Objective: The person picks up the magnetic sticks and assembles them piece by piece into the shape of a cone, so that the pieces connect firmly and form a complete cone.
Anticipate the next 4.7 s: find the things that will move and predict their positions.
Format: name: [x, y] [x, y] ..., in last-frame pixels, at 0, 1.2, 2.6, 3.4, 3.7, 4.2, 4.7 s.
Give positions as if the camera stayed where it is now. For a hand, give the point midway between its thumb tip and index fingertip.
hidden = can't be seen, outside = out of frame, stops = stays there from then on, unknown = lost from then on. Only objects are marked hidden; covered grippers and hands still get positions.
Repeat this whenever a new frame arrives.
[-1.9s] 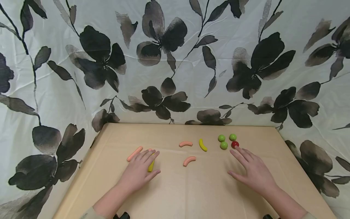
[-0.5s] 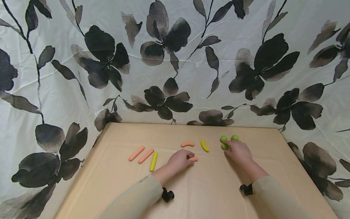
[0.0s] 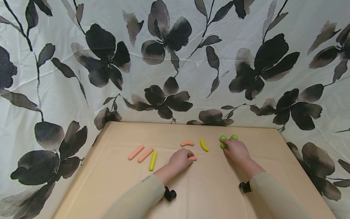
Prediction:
curved pink magnetic stick: [191, 159] [187, 159] stops
green magnetic ball: [223, 145] [198, 161] [194, 161] stops
left hand: [193, 159] [188, 160] [187, 164] stops
right hand: [223, 146] [197, 163] [198, 155] [202, 144] [201, 144] [205, 143] [206, 144]

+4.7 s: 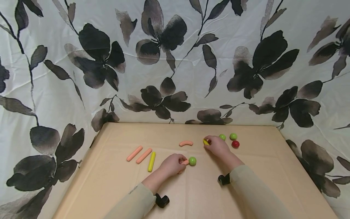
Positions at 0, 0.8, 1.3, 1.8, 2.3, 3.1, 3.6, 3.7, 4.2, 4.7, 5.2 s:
curved pink magnetic stick: [184, 163] [184, 164] [184, 164] [184, 163] [184, 163] [182, 170] [181, 175] [181, 175] [181, 174] [183, 175] [188, 180]
curved yellow magnetic stick: [207, 144] [207, 148] [205, 158] [201, 161] [202, 161] [201, 162] [200, 162] [200, 161] [203, 163] [201, 161] [193, 158]
left hand: [185, 165] [185, 166] [186, 165] [185, 165] [188, 164] [193, 163] [192, 163] [193, 163] [195, 162] [194, 162] [191, 163]
right hand: [204, 144] [206, 149] [205, 159] [200, 162] [198, 163] [198, 163] [197, 163] [197, 163] [202, 167] [204, 165] [196, 158]

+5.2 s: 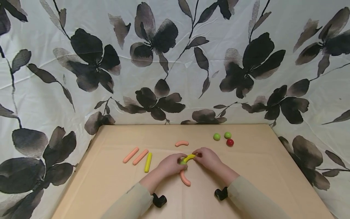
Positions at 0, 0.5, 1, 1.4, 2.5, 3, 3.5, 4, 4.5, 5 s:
green magnetic ball: [217, 137] [217, 137] [217, 137] [216, 136] [216, 136] [213, 138] [208, 146] [202, 153] [197, 154] [196, 155]
left hand: [187, 162] [185, 161] [186, 157] stops
right hand: [192, 158] [190, 156] [198, 148] [211, 138] [214, 137] [211, 139] [206, 147] [199, 154] [195, 156] [194, 156]

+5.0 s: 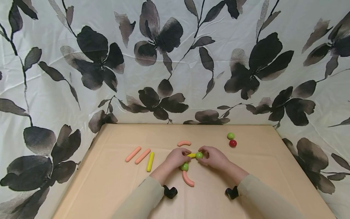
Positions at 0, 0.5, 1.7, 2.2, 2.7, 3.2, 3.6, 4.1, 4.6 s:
curved pink magnetic stick: [187, 180] [189, 182] [197, 185] stops
green magnetic ball: [185, 167] [186, 169] [187, 176] stops
curved yellow magnetic stick: [190, 156] [190, 157] [183, 164] stops
green magnetic ball: [199, 156] [198, 156] [188, 157] stops
curved pink magnetic stick: [184, 142] [184, 142] [184, 142] [184, 144] [184, 144] [185, 143] [190, 143] [200, 148] [199, 152]
left hand: [190, 157] [189, 157] [184, 164] stops
right hand: [197, 157] [196, 156] [190, 151] [189, 144] [185, 144] [186, 144] [191, 144] [201, 150] [201, 154]

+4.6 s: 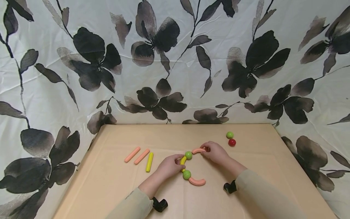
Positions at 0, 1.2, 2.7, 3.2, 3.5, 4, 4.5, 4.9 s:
curved pink magnetic stick: [197, 182] [197, 182] [205, 179] stops
green magnetic ball: [187, 175] [187, 175] [193, 179] stops
curved yellow magnetic stick: [183, 162] [183, 167] [183, 174] stops
green magnetic ball: [189, 155] [188, 156] [183, 160] [182, 162] stops
curved pink magnetic stick: [199, 150] [197, 151] [187, 152] stops
left hand: [184, 162] [187, 154] [186, 157] [185, 158] [184, 155] [184, 152] stops
right hand: [200, 152] [198, 153] [188, 151] [186, 152] [188, 149] [205, 137] [227, 133] [229, 134]

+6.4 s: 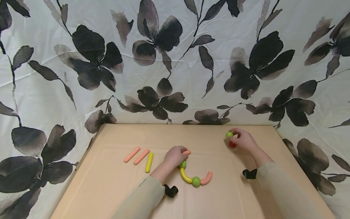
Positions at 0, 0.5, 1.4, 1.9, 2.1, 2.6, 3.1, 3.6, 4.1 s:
green magnetic ball: [183, 164] [182, 165] [182, 164] [182, 165] [182, 165] [180, 170] stops
green magnetic ball: [229, 134] [217, 143] [197, 152] [195, 152] [195, 153] [193, 158] stops
left hand: [187, 154] [187, 153] [187, 153] [186, 154] [187, 155] [185, 159] stops
right hand: [229, 135] [217, 144] [196, 153] [194, 153] [194, 153] [199, 166] [206, 184] [204, 186] [199, 177]

